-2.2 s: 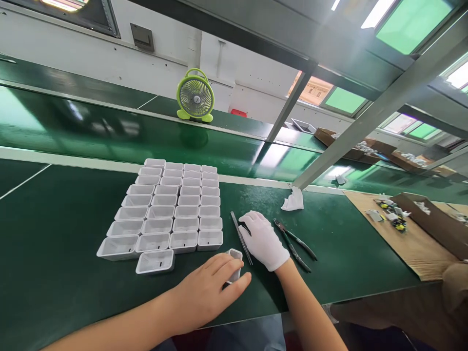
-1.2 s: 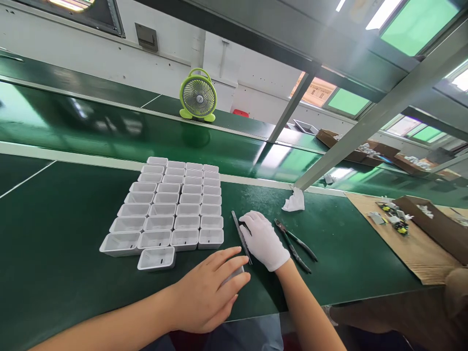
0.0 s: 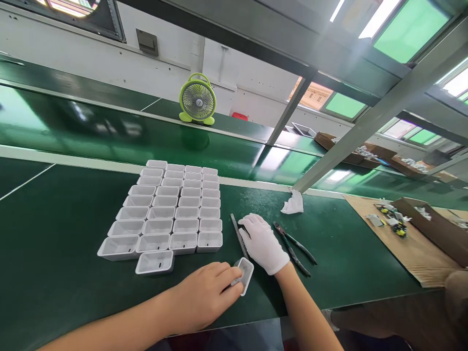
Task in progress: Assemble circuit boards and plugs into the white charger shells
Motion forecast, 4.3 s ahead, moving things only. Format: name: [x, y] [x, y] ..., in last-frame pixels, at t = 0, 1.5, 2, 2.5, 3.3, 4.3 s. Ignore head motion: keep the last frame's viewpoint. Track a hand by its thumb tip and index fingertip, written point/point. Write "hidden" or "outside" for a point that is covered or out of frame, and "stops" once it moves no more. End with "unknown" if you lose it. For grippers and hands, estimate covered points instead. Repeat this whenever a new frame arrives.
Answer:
white charger shell: [243, 276] [238, 275] [237, 273] [238, 280] [233, 293] [232, 293]
circuit board with wired white plug: hidden hidden [272, 200] [273, 228] [278, 310] [274, 318]
left hand: [230, 291]/[241, 289] [236, 293]/[243, 270] [220, 291]/[244, 264] [227, 295]/[243, 264] [225, 306]/[247, 266] [229, 309]/[248, 266]

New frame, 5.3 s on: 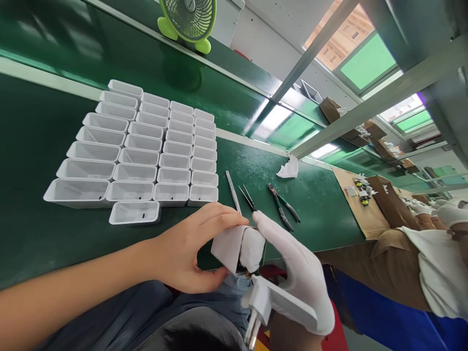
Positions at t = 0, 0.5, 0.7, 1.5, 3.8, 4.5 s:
white charger shell: [230, 249] [237, 244] [234, 248] [237, 240] hidden [245, 243]
circuit board with wired white plug: [257, 273] [230, 249] [222, 239] [227, 227] hidden hidden
left hand: [223, 263]/[254, 225] [218, 263]/[245, 214] [235, 264]/[241, 209] [232, 246]/[250, 240] [220, 235]/[234, 214] [236, 264]/[254, 223]
right hand: [246, 278]/[263, 226] [235, 252]/[244, 226] [225, 259]/[241, 231] [225, 249]/[224, 232] unknown

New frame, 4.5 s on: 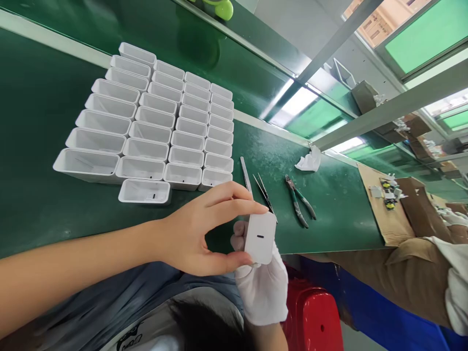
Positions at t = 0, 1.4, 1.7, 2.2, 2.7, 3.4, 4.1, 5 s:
white charger shell: [260, 237] [260, 242] [260, 243] [262, 245] [262, 252] stops
circuit board with wired white plug: hidden [240, 239] [239, 236] [242, 241] [242, 259] [242, 262] [244, 258] [244, 258]
left hand: [251, 259]/[278, 217] [246, 271]/[260, 220] [246, 271]/[259, 220] [244, 275]/[261, 225] [230, 278]/[268, 240] [237, 280]/[274, 248] [232, 277]/[268, 239] [234, 273]/[267, 241]
right hand: [267, 231]/[248, 212] [242, 251]/[264, 235] [244, 247]/[257, 232] [244, 252]/[266, 244] [243, 255]/[267, 252] [243, 254]/[265, 253] [249, 255]/[273, 252] [251, 254]/[270, 244]

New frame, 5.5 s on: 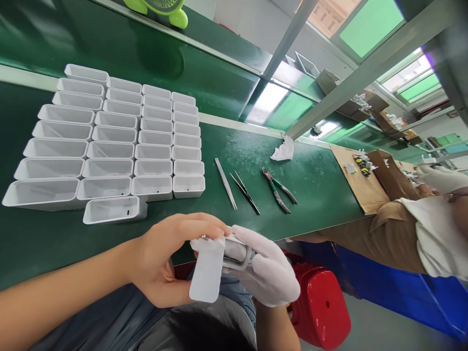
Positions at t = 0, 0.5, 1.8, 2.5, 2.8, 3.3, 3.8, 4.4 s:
white charger shell: [235, 253] [234, 248] [237, 238] [231, 241] [223, 234] [229, 91] [155, 66] [155, 66]
circuit board with wired white plug: [212, 265] [216, 255] [206, 256] [204, 251] [199, 236] [238, 82] [184, 54] [184, 54]
left hand: [203, 281]/[225, 235] [213, 281]/[230, 228] [198, 288]/[217, 227] [201, 277]/[215, 219] [207, 251]/[215, 208] [204, 224]/[222, 209] [207, 223]/[215, 218] [205, 207]/[211, 208]
right hand: [228, 258]/[223, 238] [223, 262]/[233, 238] [224, 251]/[217, 246] [230, 244]/[228, 230] [225, 235]/[214, 217] [227, 98]/[233, 91] [240, 128]/[241, 115] [247, 145]/[246, 130]

